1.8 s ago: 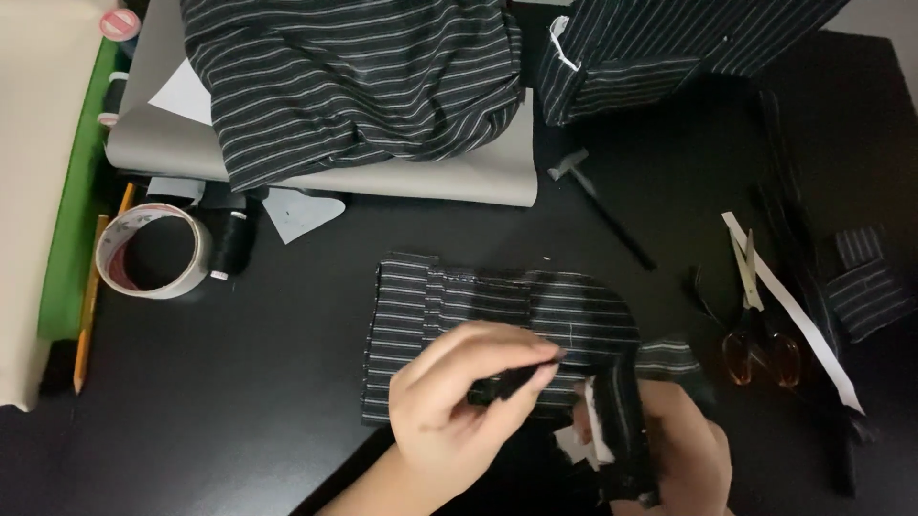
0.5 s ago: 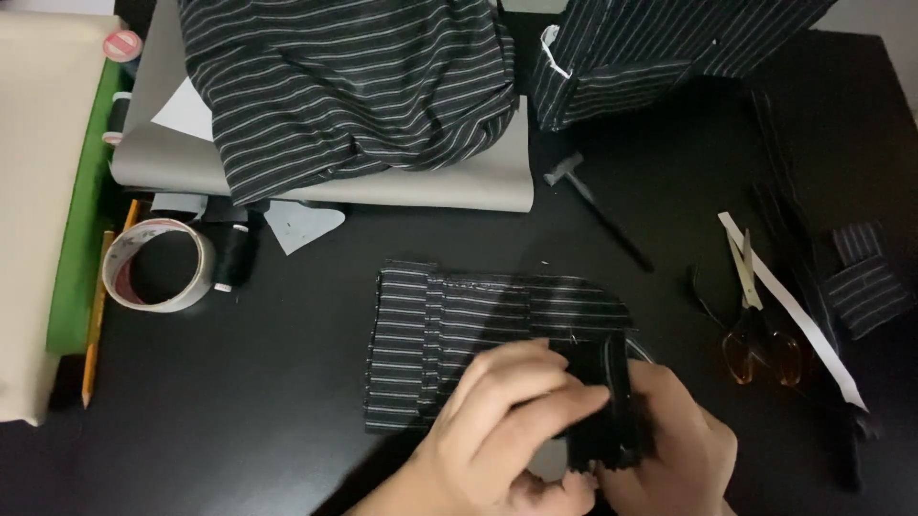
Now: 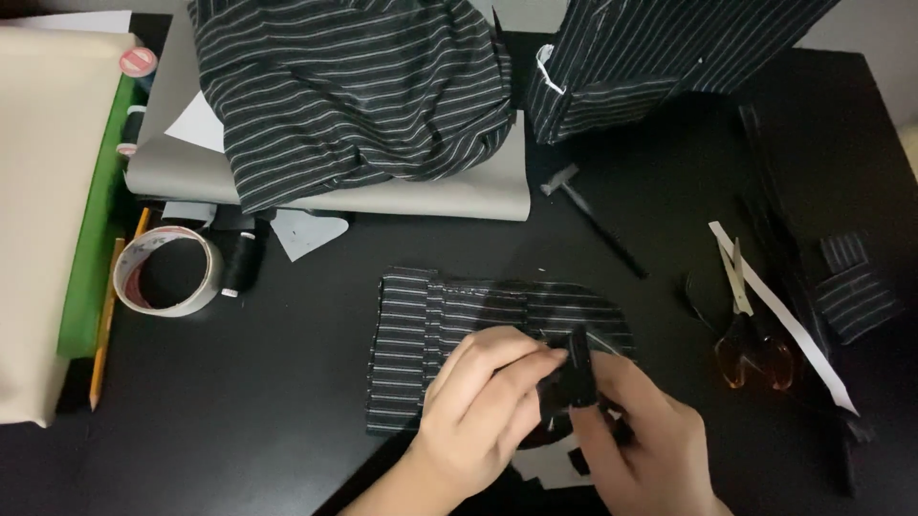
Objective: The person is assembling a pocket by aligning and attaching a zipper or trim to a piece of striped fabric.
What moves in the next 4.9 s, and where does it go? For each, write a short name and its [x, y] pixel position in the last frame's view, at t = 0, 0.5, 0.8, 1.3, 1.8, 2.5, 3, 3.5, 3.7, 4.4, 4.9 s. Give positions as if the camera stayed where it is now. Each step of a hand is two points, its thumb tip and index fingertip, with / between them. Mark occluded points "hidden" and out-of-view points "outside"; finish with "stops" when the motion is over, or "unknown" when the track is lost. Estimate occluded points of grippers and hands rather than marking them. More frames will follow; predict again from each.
striped fabric strip with zipper: [577, 380] [575, 372] [579, 378] [555, 338] [560, 362] [572, 364] [568, 346] [567, 351] [566, 351] [564, 345] [555, 333]
left hand: [544, 380]/[556, 351] [569, 391]/[552, 340] [542, 373]/[559, 349] [507, 311]/[488, 334] [493, 310]/[476, 330] [526, 322]/[492, 347] [530, 319]/[501, 354] [528, 322]/[492, 360] [528, 323]/[496, 359] [522, 320]/[483, 354] [542, 318]/[529, 302]
right hand: [587, 401]/[570, 361] [575, 390]/[557, 384] [585, 398]/[571, 385] [592, 439]/[562, 395] [695, 415]/[653, 365] [548, 270]/[557, 291] [640, 232]/[642, 233] [810, 221]/[803, 231] [846, 234]/[840, 244] [765, 230]/[752, 251] [554, 312]/[605, 319]

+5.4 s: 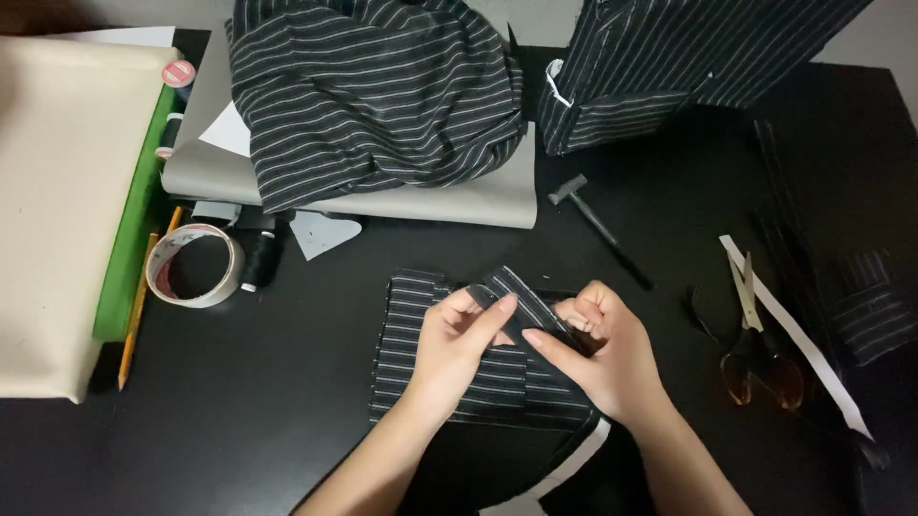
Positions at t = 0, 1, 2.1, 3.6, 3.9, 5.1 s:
striped fabric strip with zipper: [542, 327] [657, 274] [645, 333] [757, 467] [638, 434] [703, 405]
left hand: [516, 299]/[519, 297] [621, 303]/[597, 285] [626, 325]/[585, 286] outside/[711, 494] [467, 472]/[531, 390] [556, 495]/[610, 473]
right hand: [534, 337]/[595, 333] [660, 297]/[798, 328] [616, 320]/[769, 383] outside outside [742, 432]/[720, 370]

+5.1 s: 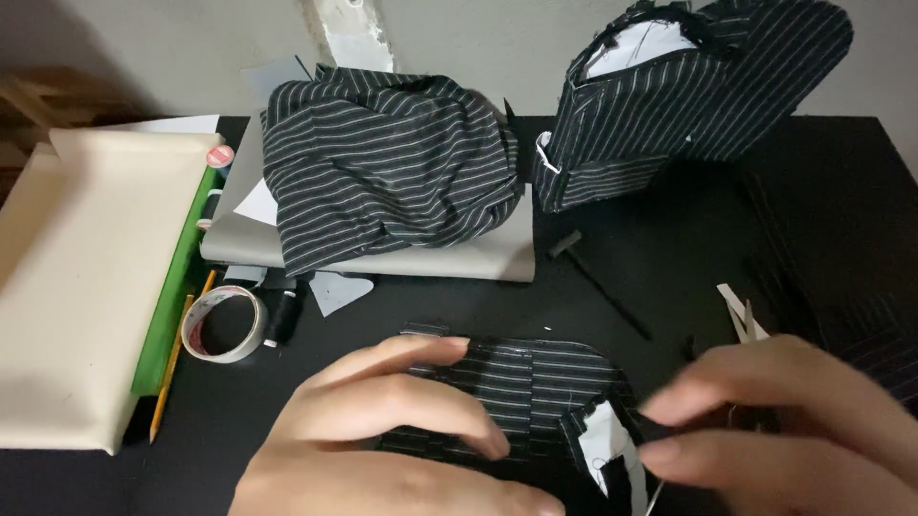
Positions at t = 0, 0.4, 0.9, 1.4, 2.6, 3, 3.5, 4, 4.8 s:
striped fabric strip with zipper: [591, 459] [580, 458] [575, 453] [562, 489] [588, 385] [584, 405] [595, 404] [599, 414] [585, 365]
sewing needle: [654, 499] [602, 505] [580, 493] [558, 451] hidden hidden hidden hidden hidden
left hand: outside/[534, 515] outside/[547, 515] [480, 489]/[545, 491] [486, 510]/[502, 499] [518, 365]/[487, 386] [535, 371]/[467, 396] [559, 392]/[492, 410] [570, 398]/[501, 417] [520, 358]/[510, 370]
right hand: [687, 485]/[658, 426] [601, 475]/[663, 473] [599, 452]/[583, 447] [594, 416]/[568, 439] [552, 338]/[555, 360] [556, 375]/[558, 376] [638, 405]/[649, 351] [627, 382]/[633, 363] [570, 352]/[571, 326]

